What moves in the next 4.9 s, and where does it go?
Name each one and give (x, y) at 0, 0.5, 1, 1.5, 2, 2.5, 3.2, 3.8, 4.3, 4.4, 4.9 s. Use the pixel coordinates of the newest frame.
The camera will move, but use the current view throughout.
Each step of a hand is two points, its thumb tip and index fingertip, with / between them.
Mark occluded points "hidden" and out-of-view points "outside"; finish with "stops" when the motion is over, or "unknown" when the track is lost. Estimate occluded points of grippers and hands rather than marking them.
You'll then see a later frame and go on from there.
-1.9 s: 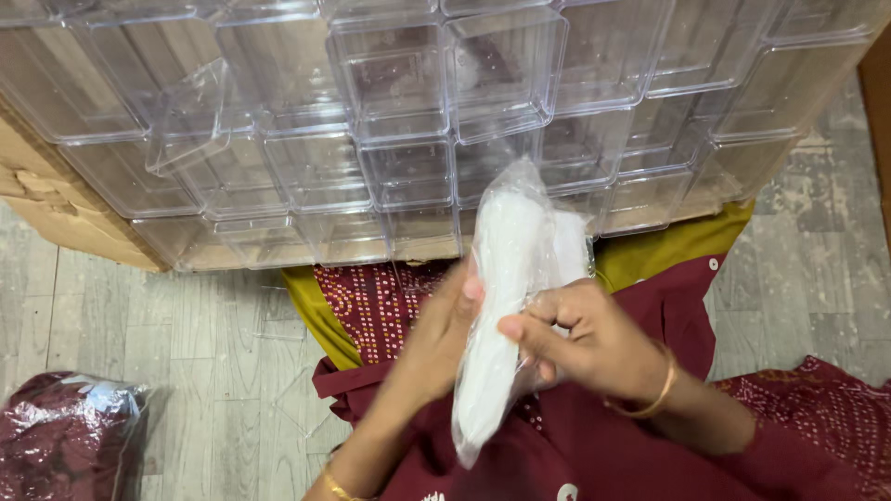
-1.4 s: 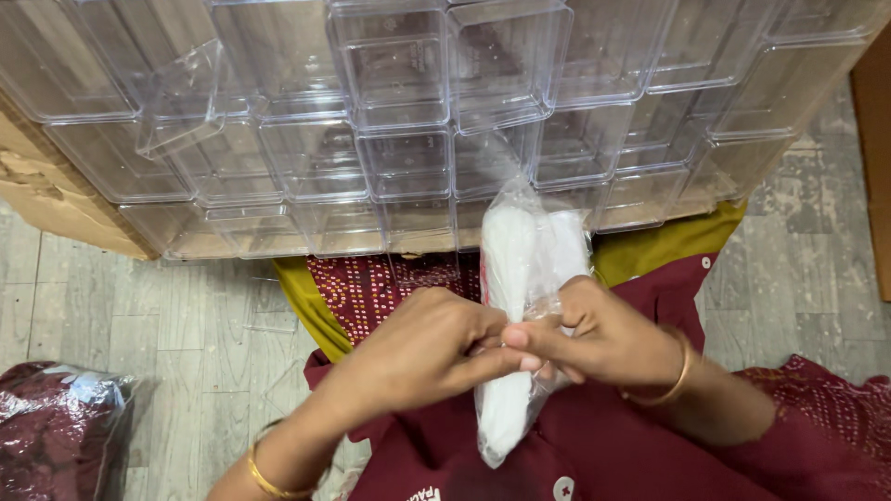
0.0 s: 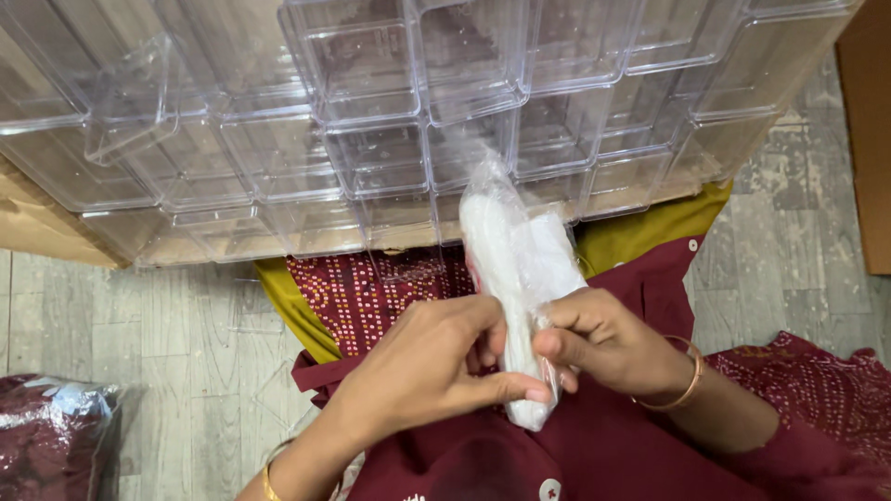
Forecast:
clear packet of white plastic bags: (518, 292) (526, 326) (523, 307) (538, 294) (536, 305) (531, 264) (460, 238) (460, 238) (460, 238) (460, 238) (468, 240)
left hand: (536, 388)/(482, 357) (503, 397)/(454, 391) (533, 353)/(500, 356) (492, 331)/(490, 328) (476, 250)/(442, 244) (602, 158)/(637, 141) (353, 90)/(366, 44) (350, 103)/(368, 62) (356, 206)/(336, 172) (403, 246)/(373, 213) (420, 245)/(450, 212)
right hand: (539, 341)/(544, 372) (571, 381)/(621, 375) (547, 308)/(563, 295) (591, 301)/(584, 283) (609, 275)/(613, 263) (527, 357)/(547, 329) (520, 29)/(510, 22) (504, 162)/(487, 128) (500, 203)/(492, 171) (500, 224)/(482, 197) (498, 220)/(484, 204)

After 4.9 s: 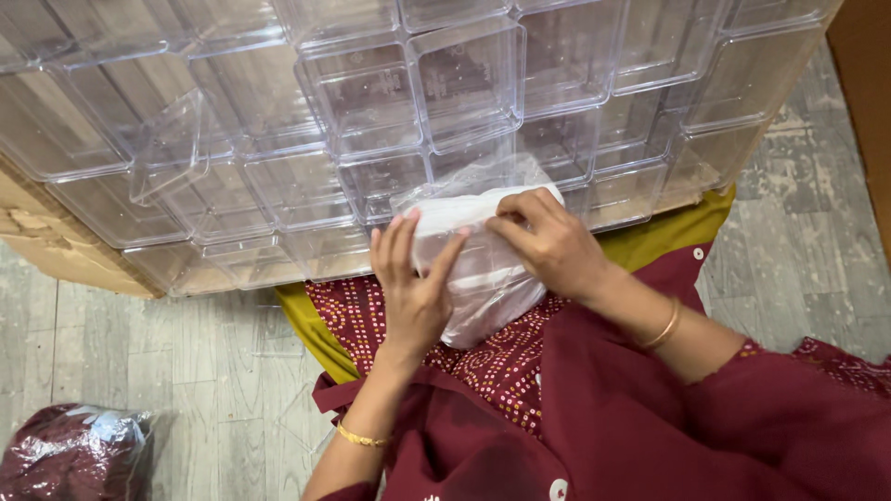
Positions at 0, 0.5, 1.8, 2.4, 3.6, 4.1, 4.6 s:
clear packet of white plastic bags: (476, 257) (495, 262) (517, 244) (492, 261) stops
left hand: (431, 266)/(458, 232) (477, 240)/(464, 201) (532, 244)/(492, 174) (860, 477)/(872, 309) (888, 480)/outside (638, 302)/(566, 210) (415, 124)/(380, 76)
right hand: (504, 238)/(490, 223) (513, 235)/(507, 223) (778, 76)/(759, 115) (681, 73)/(684, 99) unknown

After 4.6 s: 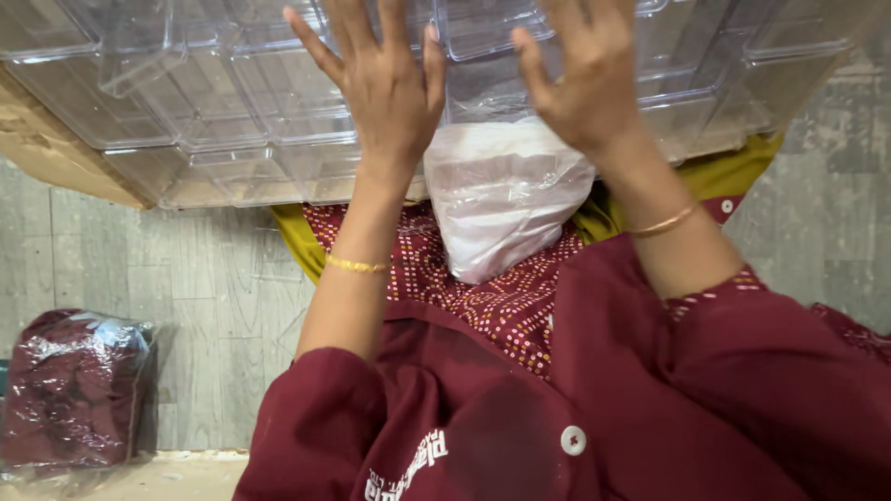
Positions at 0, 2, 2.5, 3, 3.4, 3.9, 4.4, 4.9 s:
left hand: (430, 30)/outside (846, 330)/outside outside outside outside outside outside outside

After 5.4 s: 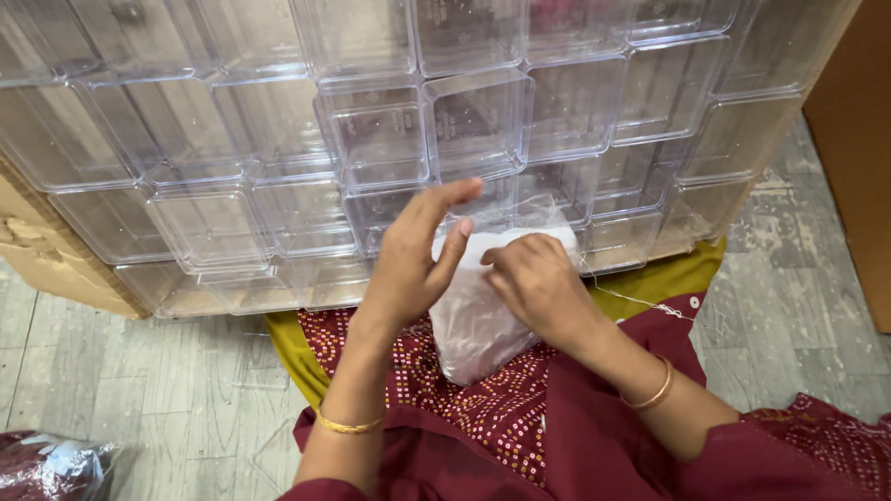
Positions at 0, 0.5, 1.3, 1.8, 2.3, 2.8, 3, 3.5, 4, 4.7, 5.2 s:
thin translucent plastic bag: hidden hidden (514, 191) (503, 193) (502, 193) (461, 175) (496, 173) (551, 160) (61, 233) (125, 190) (227, 174)
clear plastic box: hidden hidden hidden hidden hidden hidden hidden hidden hidden (86, 329) (305, 253)
left hand: (469, 223)/(472, 182) (487, 233)/(491, 191) (481, 160)/(484, 136) (481, 151)/(475, 120) (487, 145)/(487, 119) (428, 101)/(433, 119) (481, 110)/(481, 123) (467, 112)/(444, 128) (70, 311)/outside (16, 393)/(36, 284) (234, 250)/(279, 176)
right hand: (490, 279)/(492, 261) (501, 288)/(500, 273) (579, 140)/(563, 131) (552, 144)/(539, 134) (536, 153)/(521, 138) (726, 110)/(686, 161) (658, 109)/(623, 133) (710, 36)/(669, 52) outside (414, 319)/(395, 286) (462, 277)/(456, 272)

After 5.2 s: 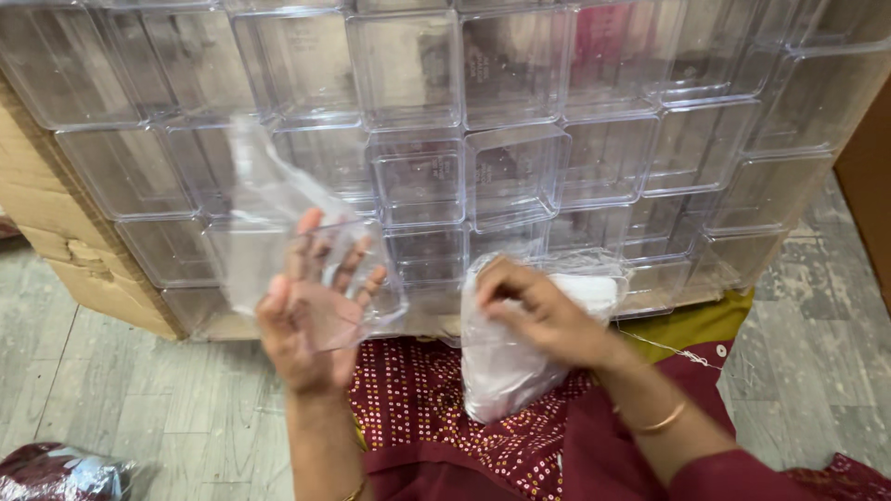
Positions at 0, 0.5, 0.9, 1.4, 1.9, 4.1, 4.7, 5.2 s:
thin translucent plastic bag: (276, 209) (400, 190) (379, 189) (411, 193) (417, 193) (277, 221) (418, 213) (425, 222)
clear plastic box: (341, 285) (425, 271) (420, 269) (463, 268) (471, 269) hidden hidden hidden
clear plastic lid: (487, 292) (490, 284) (485, 276) (497, 270) (503, 269) hidden hidden hidden
clear plastic lid: hidden hidden hidden hidden hidden hidden (560, 270) (515, 290)
left hand: (279, 282)/(320, 211) (387, 252)/(432, 208) (378, 244)/(426, 199) (436, 240)/(472, 201) (448, 243)/(481, 204) (342, 273)/(324, 224) (414, 239)/(462, 214) (454, 242)/(492, 224)
right hand: (489, 315)/(483, 309) (483, 281)/(484, 229) (486, 335)/(490, 210) (500, 346)/(512, 190) (501, 351)/(514, 196) (686, 24)/outside (540, 329)/(558, 191) (530, 360)/(521, 217)

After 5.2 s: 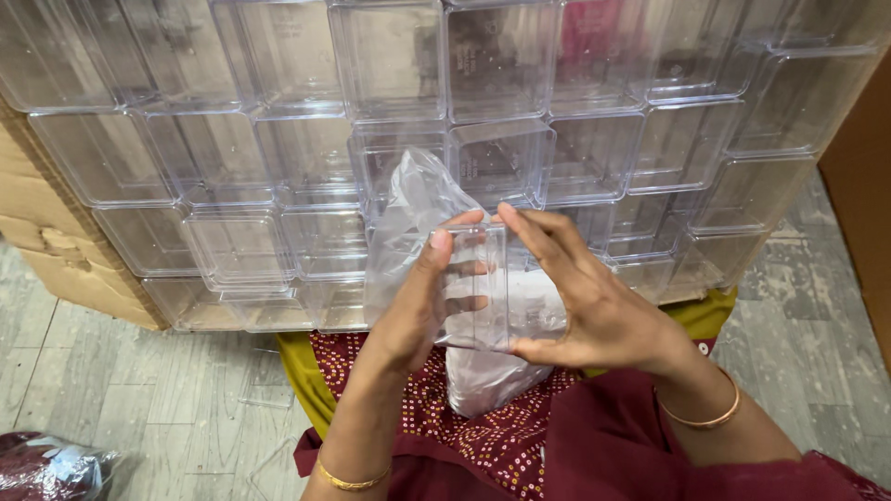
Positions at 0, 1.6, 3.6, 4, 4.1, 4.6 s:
thin translucent plastic bag: (411, 216) (246, 216) hidden outside outside (19, 226)
clear plastic box: hidden hidden (19, 439) (13, 430) (69, 409) (142, 369)
left hand: (439, 236)/(479, 219) (215, 294)/(193, 234) outside outside outside/(11, 351) (26, 425)/(87, 319)
right hand: (513, 355)/(505, 212) (594, 18)/outside (414, 336)/(412, 320) (328, 423)/(304, 405) (327, 416)/(310, 410) (324, 408)/(321, 401)

